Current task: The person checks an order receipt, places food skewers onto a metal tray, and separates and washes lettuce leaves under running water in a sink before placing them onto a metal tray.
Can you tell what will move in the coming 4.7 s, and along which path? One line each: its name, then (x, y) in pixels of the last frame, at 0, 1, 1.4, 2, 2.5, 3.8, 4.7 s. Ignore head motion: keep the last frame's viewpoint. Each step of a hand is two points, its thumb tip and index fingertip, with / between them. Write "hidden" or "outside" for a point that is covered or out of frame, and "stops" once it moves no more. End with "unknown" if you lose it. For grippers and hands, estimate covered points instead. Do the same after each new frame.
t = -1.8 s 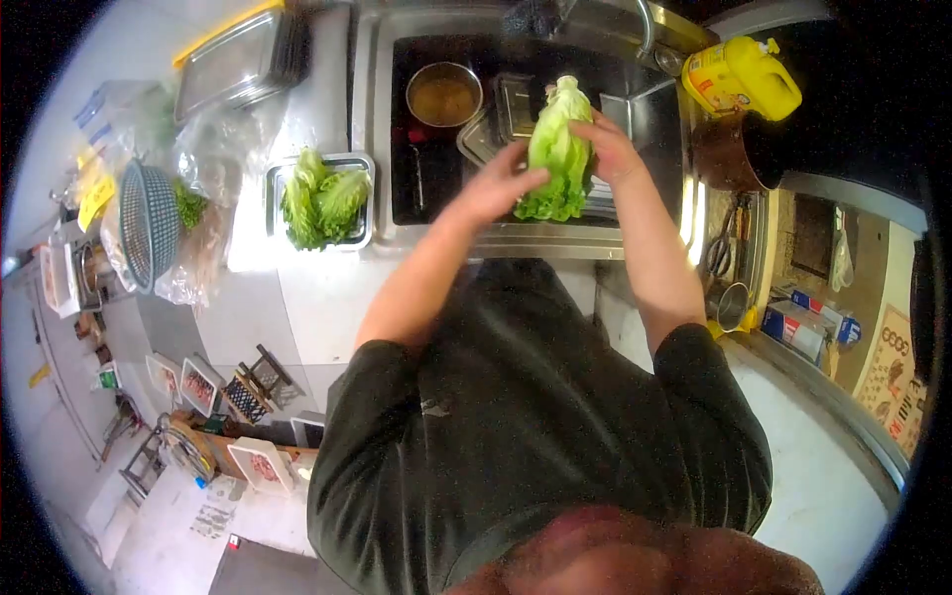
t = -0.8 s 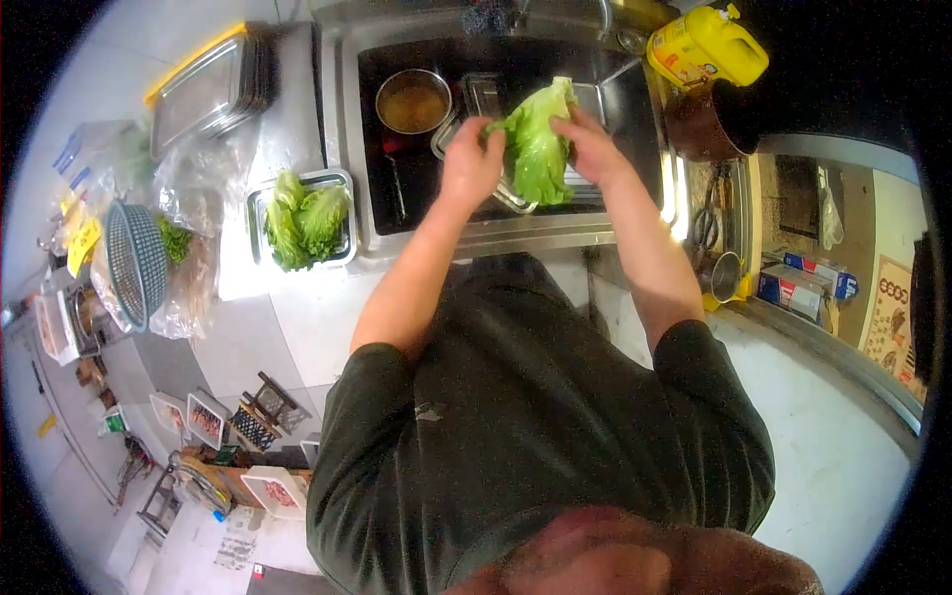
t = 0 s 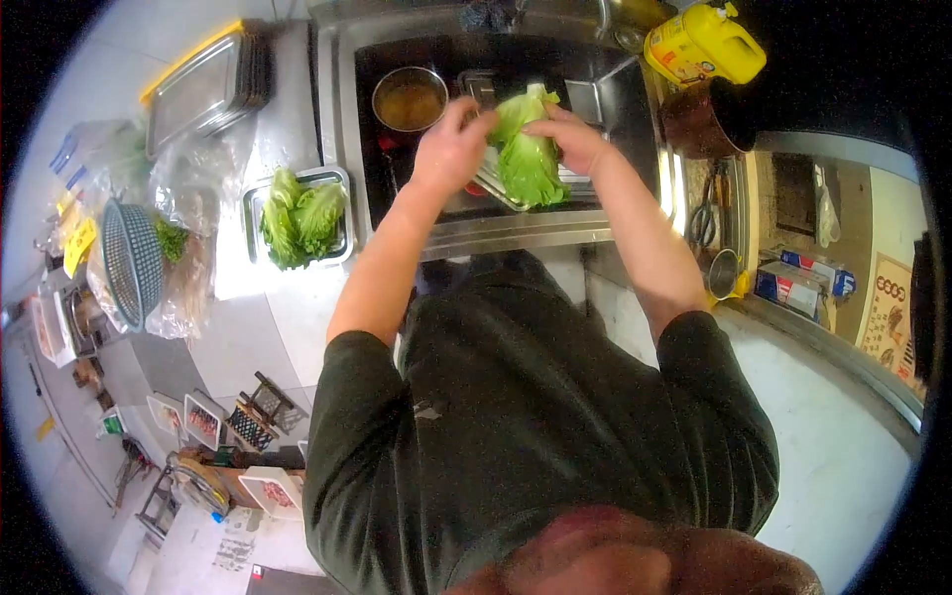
large green lettuce leaf: hidden hidden hidden (277, 216) (306, 224) stops
left hand: (478, 136)/(492, 118) (485, 123)/(486, 113) (500, 131)/(498, 121) (327, 172)/(329, 165) (382, 177)/(352, 164) (502, 165)/(487, 143) (495, 147)/(477, 128)
right hand: (526, 127)/(522, 109) (512, 154)/(513, 110) (535, 149)/(517, 120) (531, 147)/(525, 117) (547, 127)/(512, 104) (525, 111)/(537, 110) (510, 123)/(521, 119)

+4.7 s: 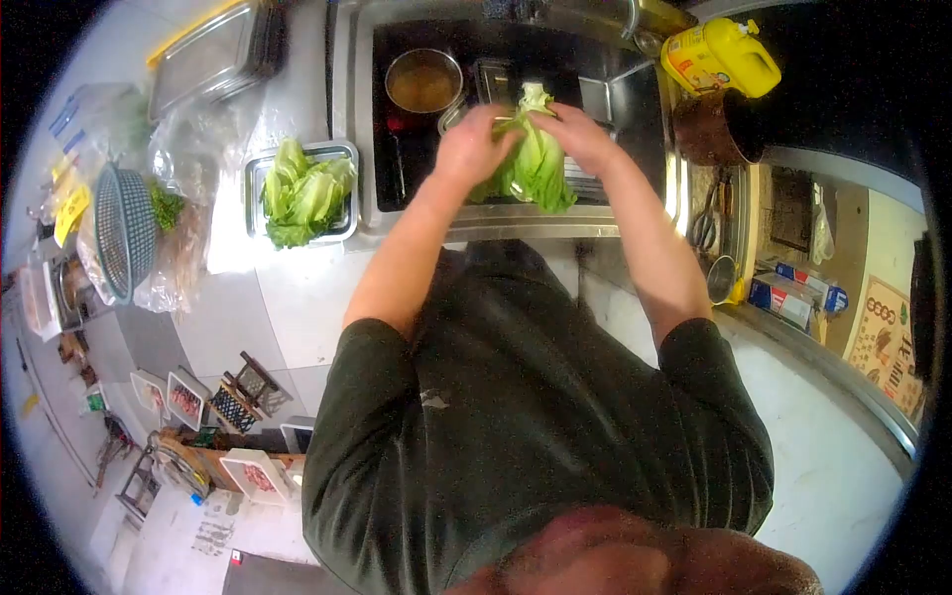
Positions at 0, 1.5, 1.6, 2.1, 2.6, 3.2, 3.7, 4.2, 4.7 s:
head of romaine lettuce: (538, 152) (572, 155) (575, 157) (558, 133) (559, 133) (573, 131) (559, 139) (551, 147) (540, 157)
large green lettuce leaf: (491, 178) hidden (395, 139) (318, 181) (302, 202) stops
left hand: (516, 132)/(499, 112) (444, 135)/(445, 134) (369, 140)/(372, 132) (334, 179)/(287, 163) (555, 151)/(533, 130) (554, 154)/(538, 144) (530, 143)/(516, 137) (521, 151)/(501, 142) (511, 137)/(521, 125)
right hand: (533, 110)/(541, 108) (549, 134)/(569, 119) (553, 133)/(573, 120) (571, 97)/(547, 103) (572, 91)/(549, 89) (594, 86)/(568, 86) (575, 86)/(573, 95) (557, 93)/(571, 108) (528, 113)/(550, 113)

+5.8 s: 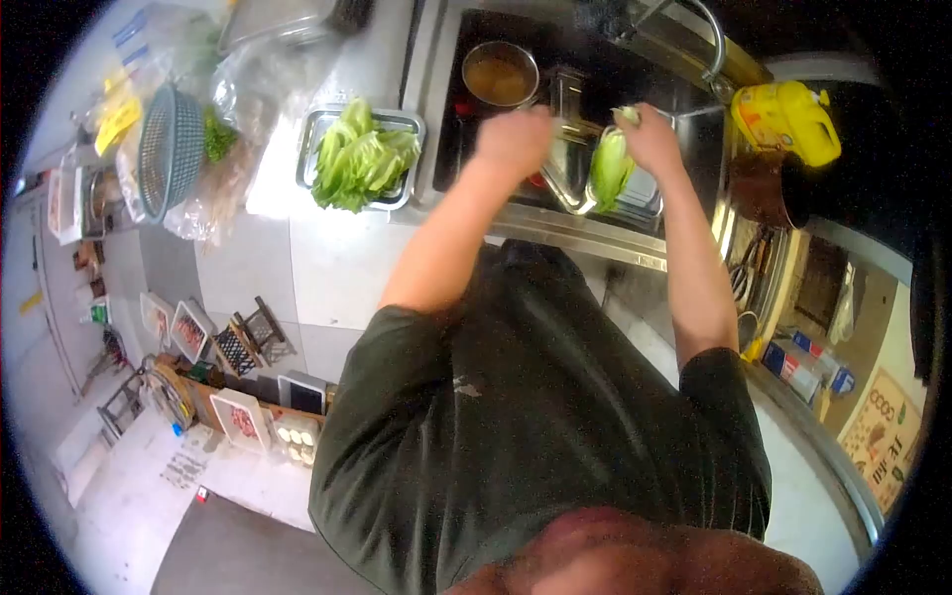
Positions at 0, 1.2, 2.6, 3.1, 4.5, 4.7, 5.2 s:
head of romaine lettuce: (611, 164) (601, 150) (610, 163) (601, 161) (587, 167) (593, 169) (586, 136)
green lettuce leaf: (552, 149) (359, 163) stops
left hand: (536, 132)/(533, 129) (599, 175)/(576, 140) (577, 179)/(575, 169) (561, 149)/(556, 147) (581, 137)/(587, 128) (587, 137)/(594, 129) (548, 152)/(538, 149)
right hand: (618, 117)/(638, 105) (630, 104)/(610, 94) (634, 105)/(636, 110) (634, 106)/(648, 113) (606, 113)/(618, 122) (608, 114)/(619, 122) (572, 84)/(590, 93)

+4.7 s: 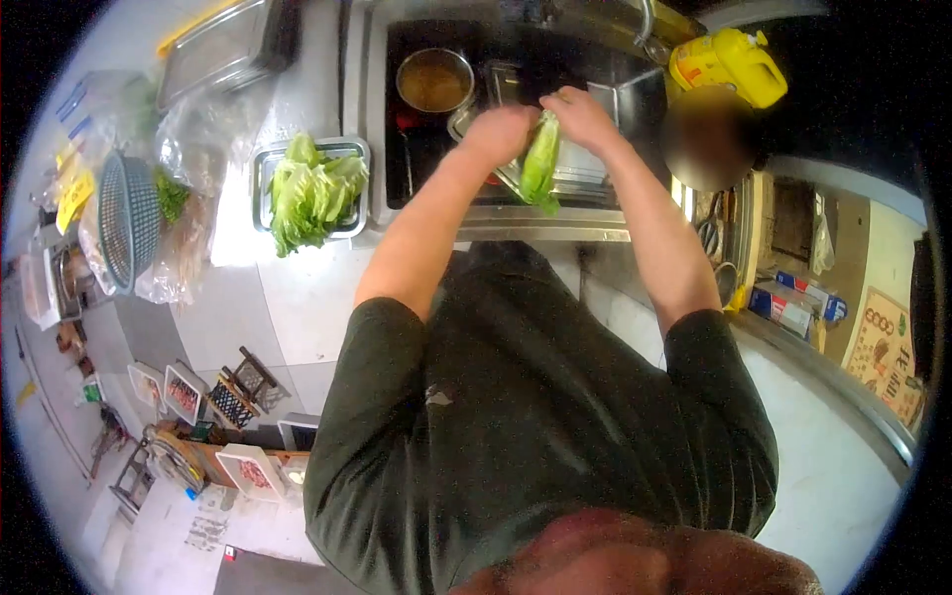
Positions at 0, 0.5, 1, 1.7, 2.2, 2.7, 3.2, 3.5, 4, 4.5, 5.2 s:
head of romaine lettuce: (540, 156) (527, 126) (274, 85) (276, 96) stops
small pale green lettuce leaf: hidden (486, 154) (403, 199) (551, 103) (578, 73) (591, 70) (600, 97) (570, 85) (608, 91) (594, 71) (574, 91)
left hand: (528, 126)/(534, 117) (492, 149)/(482, 148) (377, 181)/(383, 181) (534, 74)/(542, 80) (564, 46)/(572, 54) (577, 45)/(586, 52) (578, 70)/(590, 80) (552, 74)/(552, 73) (598, 75)/(593, 77) (581, 51)/(590, 54) (563, 76)/(564, 77)
right hand: (545, 100)/(558, 105) (504, 77)/(524, 82) (330, 61)/(332, 68) (613, 22)/(611, 15) outside (586, 11)/(581, 1) (602, 89)/(594, 91) (577, 65)/(561, 73) (611, 72)/(602, 72) (599, 23)/(594, 28) (594, 24)/(579, 26)

